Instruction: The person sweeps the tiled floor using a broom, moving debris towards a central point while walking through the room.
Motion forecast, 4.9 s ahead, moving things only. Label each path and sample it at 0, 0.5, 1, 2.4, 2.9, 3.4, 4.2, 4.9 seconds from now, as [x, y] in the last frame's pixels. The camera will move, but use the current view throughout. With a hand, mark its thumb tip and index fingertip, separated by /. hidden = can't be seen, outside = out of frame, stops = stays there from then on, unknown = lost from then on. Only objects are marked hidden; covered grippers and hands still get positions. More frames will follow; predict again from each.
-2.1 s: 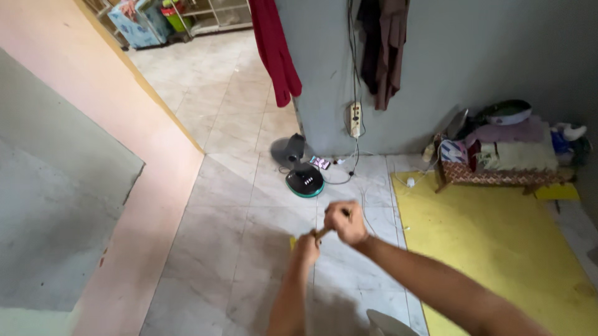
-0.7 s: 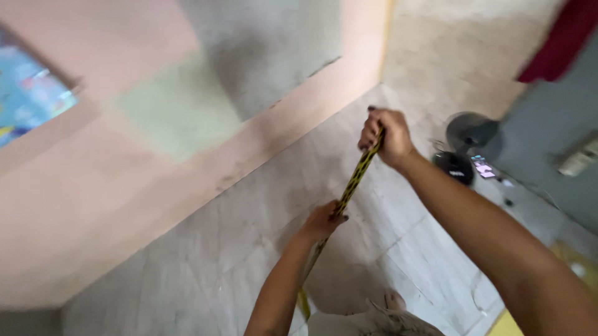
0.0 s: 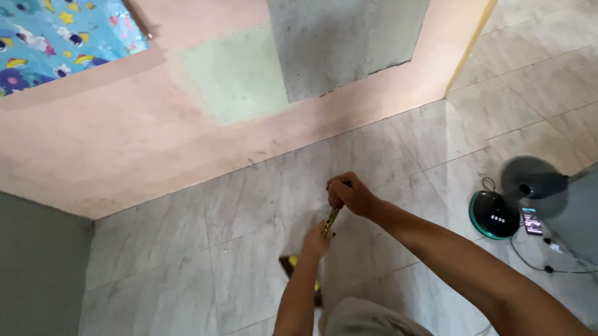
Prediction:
broom with yellow head and yellow-black patterned handle: [327, 227] [326, 221] [333, 227] [210, 230] [168, 274] [193, 246] [196, 239] [165, 189]
left hand: [331, 233]/[326, 224] [331, 226]/[323, 218] [336, 231]/[330, 228] [236, 224]/[233, 233] [191, 275]/[186, 281] [208, 220]/[208, 215] [216, 219]/[215, 226] [186, 203]/[180, 207]
right hand: [332, 185]/[339, 198] [337, 152]/[353, 164] [330, 181]/[348, 190] [152, 210]/[178, 212] [138, 234]/[159, 241] [121, 234]/[147, 234] [150, 198]/[170, 203] [144, 139]/[160, 146]

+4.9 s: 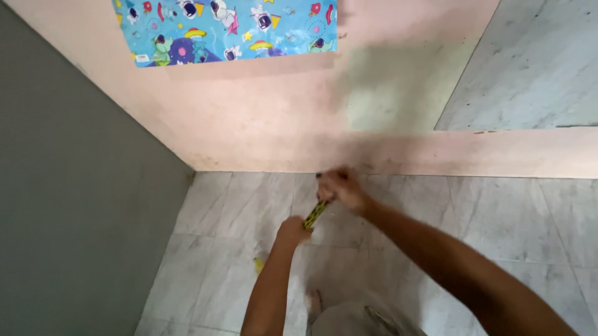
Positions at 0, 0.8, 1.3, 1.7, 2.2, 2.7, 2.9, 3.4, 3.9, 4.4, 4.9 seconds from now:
broom with yellow head and yellow-black patterned handle: [309, 221] [344, 169] [356, 190] [358, 166] [322, 178] [334, 156] [312, 165] [375, 146] [360, 124] [398, 114] [438, 97]
left hand: [313, 230]/[304, 230] [352, 183]/[342, 186] [369, 200]/[360, 204] [372, 179]/[364, 180] [332, 189]/[323, 194] [346, 172]/[336, 172] [320, 179]/[310, 178] [385, 159]/[374, 164] [360, 144]/[352, 142] [402, 136]/[394, 138] [440, 127]/[430, 129]
right hand: [322, 175]/[337, 189] [348, 117]/[361, 136] [347, 152]/[357, 171] [353, 119]/[362, 136] [321, 142]/[326, 160] [342, 102]/[359, 120] [334, 115]/[342, 134] [367, 104]/[379, 121] [388, 68]/[395, 86] [406, 68]/[411, 85] [464, 31]/[469, 50]

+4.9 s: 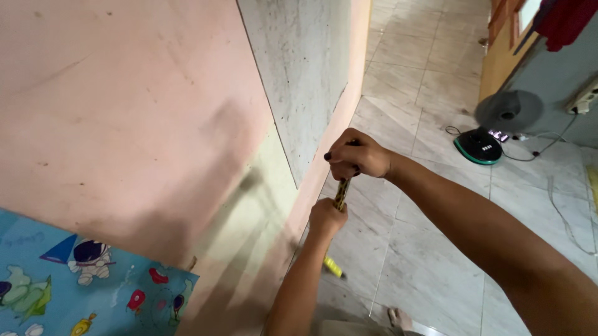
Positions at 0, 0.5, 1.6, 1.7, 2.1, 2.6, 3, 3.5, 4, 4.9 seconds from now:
broom with yellow head and yellow-black patterned handle: [340, 200] [340, 215] [465, 259] [485, 275] outside [458, 264] [520, 284] [482, 282] [569, 324] outside
left hand: [345, 204]/[337, 212] [355, 212]/[351, 207] [454, 255]/[452, 245] [469, 271]/[465, 263] outside [443, 272]/[447, 268] [509, 302]/[498, 293] [469, 295]/[469, 290] [546, 333]/[535, 323] outside/[582, 306]
right hand: [331, 158]/[357, 166] [331, 218]/[332, 223] [588, 272]/[586, 305] outside outside [541, 280]/[526, 294] outside [570, 303]/[549, 316] outside outside

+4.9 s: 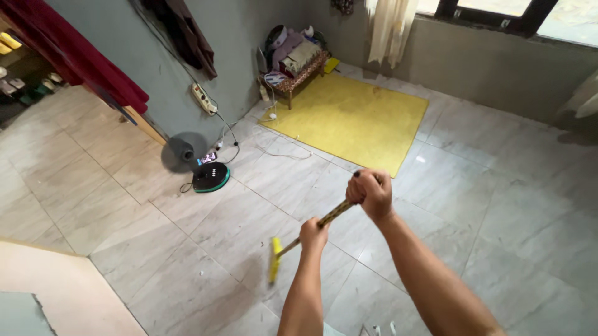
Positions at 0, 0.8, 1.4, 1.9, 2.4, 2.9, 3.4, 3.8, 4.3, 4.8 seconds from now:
broom with yellow head and yellow-black patterned handle: [323, 221] [277, 196] [299, 184] [264, 171] [291, 156] [274, 128] [283, 135] [225, 135] [196, 122] [169, 140]
left hand: [329, 220]/[323, 227] [285, 201]/[284, 206] [314, 172]/[313, 176] [279, 179]/[273, 184] [304, 145]/[303, 154] [282, 140]/[281, 147] [292, 132]/[286, 127] [237, 147]/[239, 152] [228, 128]/[220, 122] [189, 151]/[189, 156]
right hand: [358, 174]/[369, 192] [289, 156]/[294, 170] [273, 136]/[282, 145] [279, 126]/[286, 138] [269, 107]/[275, 114] [281, 80]/[290, 89] [247, 96]/[256, 100] [218, 94]/[225, 101] [166, 106]/[175, 109] [150, 97]/[159, 105]

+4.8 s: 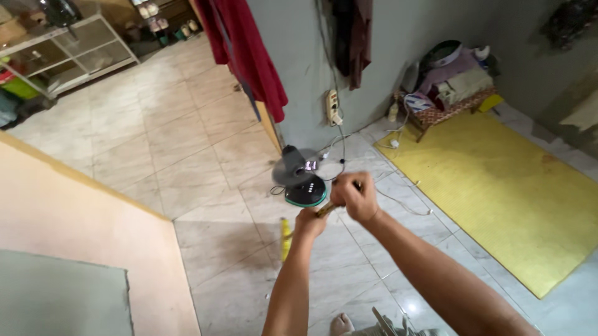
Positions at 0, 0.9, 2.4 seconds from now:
broom with yellow head and yellow-black patterned handle: [320, 213] [309, 219] outside
left hand: [326, 213]/[323, 215] [320, 223]/[310, 221] [446, 329]/[432, 315]
right hand: [338, 180]/[347, 196] [328, 182]/[330, 200] outside

